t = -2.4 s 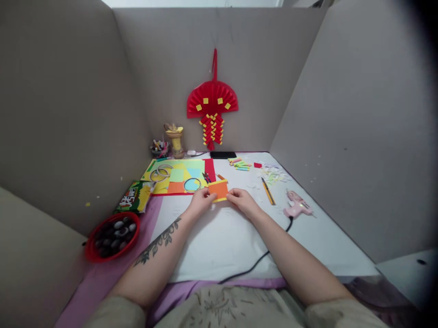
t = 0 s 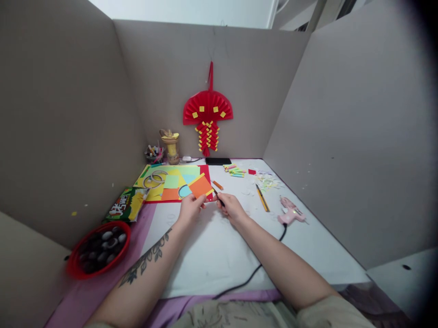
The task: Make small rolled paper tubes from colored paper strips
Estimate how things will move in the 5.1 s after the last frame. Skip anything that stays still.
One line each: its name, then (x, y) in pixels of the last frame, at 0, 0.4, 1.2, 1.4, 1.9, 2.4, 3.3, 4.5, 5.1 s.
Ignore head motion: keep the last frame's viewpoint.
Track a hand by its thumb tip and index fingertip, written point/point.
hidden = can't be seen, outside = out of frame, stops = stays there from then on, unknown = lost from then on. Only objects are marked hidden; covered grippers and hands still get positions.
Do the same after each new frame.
orange paper with yellow edges: (201, 187) (210, 194) (209, 200) (209, 200) (211, 201) (212, 209) (209, 194) (205, 192) (206, 191)
dark blue thread snips: (218, 197) (224, 190) (221, 203) (222, 204) (222, 204) (223, 192) (248, 196) stops
left hand: (205, 196)/(204, 201) (214, 204)/(214, 208) (203, 195)/(199, 200) (204, 195)/(201, 200) (204, 195)/(201, 199) (209, 200)/(208, 201) (207, 200)/(203, 193) (204, 195)/(202, 191) (210, 201)/(211, 194)
right hand: (218, 193)/(214, 200) (218, 193)/(219, 197) (217, 197)/(216, 202) (217, 197)/(217, 203) (217, 197)/(219, 203) (215, 197)/(219, 200) (224, 187)/(222, 185) (218, 199)/(210, 198) (217, 197)/(216, 194)

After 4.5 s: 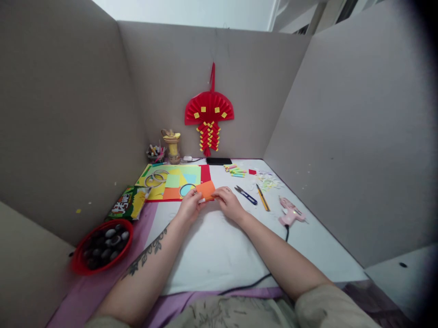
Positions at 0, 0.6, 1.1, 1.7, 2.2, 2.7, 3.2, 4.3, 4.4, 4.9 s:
left hand: (205, 194)/(203, 190) (211, 200)/(211, 193) (209, 197)/(208, 197) (212, 196)/(210, 192) (211, 195)/(208, 193) (211, 195)/(210, 191) (211, 196)/(210, 194) stops
right hand: (218, 198)/(211, 197) (217, 196)/(217, 193) (215, 200)/(214, 194) (216, 194)/(216, 191) (216, 194)/(215, 191) (217, 194)/(218, 189) (218, 197)/(220, 194) (215, 197)/(215, 193) stops

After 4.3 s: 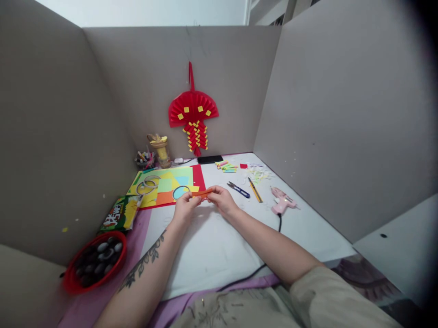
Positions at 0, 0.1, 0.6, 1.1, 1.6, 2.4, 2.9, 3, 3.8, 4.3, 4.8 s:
orange paper with yellow edges: (201, 193) (201, 193) (202, 195) (202, 193) (201, 194) (202, 194) (208, 207) (208, 207) (203, 199) (207, 211) (204, 199)
left hand: (201, 197)/(199, 196) (201, 198)/(200, 195) (201, 199)/(202, 195) (199, 196)/(199, 194) (202, 197)/(200, 193) (200, 192)/(196, 196) (210, 204)/(211, 207) (210, 204)/(211, 206) (204, 197)/(205, 197) (211, 210)/(213, 209) (204, 202)/(206, 200)
right hand: (207, 197)/(207, 192) (208, 197)/(207, 193) (208, 198)/(208, 195) (207, 196)/(207, 193) (207, 196)/(207, 192) (206, 194)/(206, 190) (205, 197)/(205, 194) (204, 197)/(203, 195) (204, 213)/(202, 183) (216, 183)/(215, 185) (205, 196)/(206, 195)

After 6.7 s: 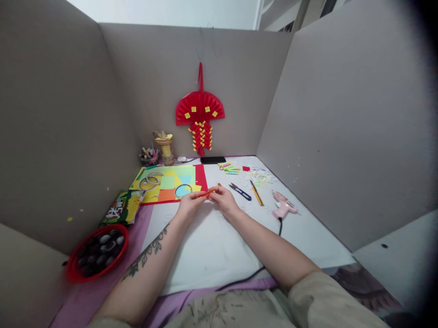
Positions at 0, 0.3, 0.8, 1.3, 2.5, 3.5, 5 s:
left hand: (207, 197)/(206, 193) (208, 197)/(207, 193) (207, 199)/(205, 195) (208, 198)/(206, 194) (207, 196)/(207, 193) (210, 197)/(209, 194) (215, 201)/(214, 201)

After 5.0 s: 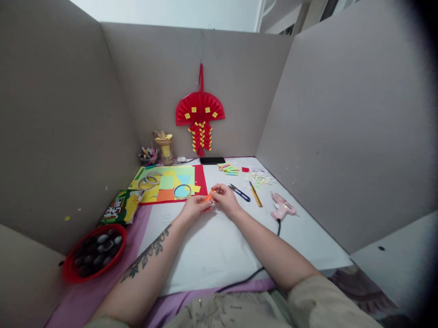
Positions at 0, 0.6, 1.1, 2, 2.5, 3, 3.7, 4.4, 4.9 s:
orange paper with yellow edges: (209, 197) (208, 195) (201, 199) (207, 203) (207, 205) (206, 205) (207, 203) (206, 201) (207, 200)
left hand: (213, 201)/(213, 202) (206, 196)/(205, 193) (202, 191)/(202, 195) (209, 198)/(208, 196) (209, 199)/(208, 200) (209, 199)/(206, 202) (210, 201)/(208, 202) (209, 199)/(208, 200) (210, 198)/(206, 199)
right hand: (212, 194)/(213, 191) (212, 194)/(213, 192) (204, 206)/(205, 193) (208, 213)/(202, 186) (209, 214)/(203, 186) (208, 215)/(201, 189) (211, 211)/(198, 191) (213, 203)/(207, 183) (286, 201)/(294, 210)

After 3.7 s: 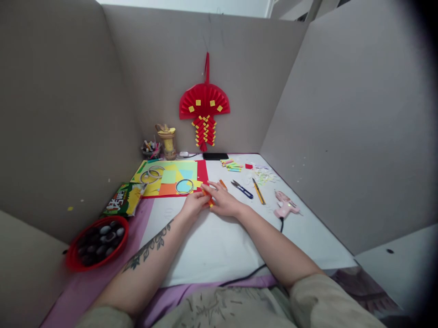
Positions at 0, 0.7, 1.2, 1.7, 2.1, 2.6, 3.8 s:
pink hot glue gun: (286, 204) (286, 204) (286, 204) (296, 195) (247, 185) (230, 196) (229, 199)
right hand: (213, 206)/(201, 186) (215, 199)/(210, 178) (290, 199)/(298, 208) (287, 199)/(296, 200) (242, 190)/(243, 187) (224, 203)/(219, 193) (223, 203)/(225, 202)

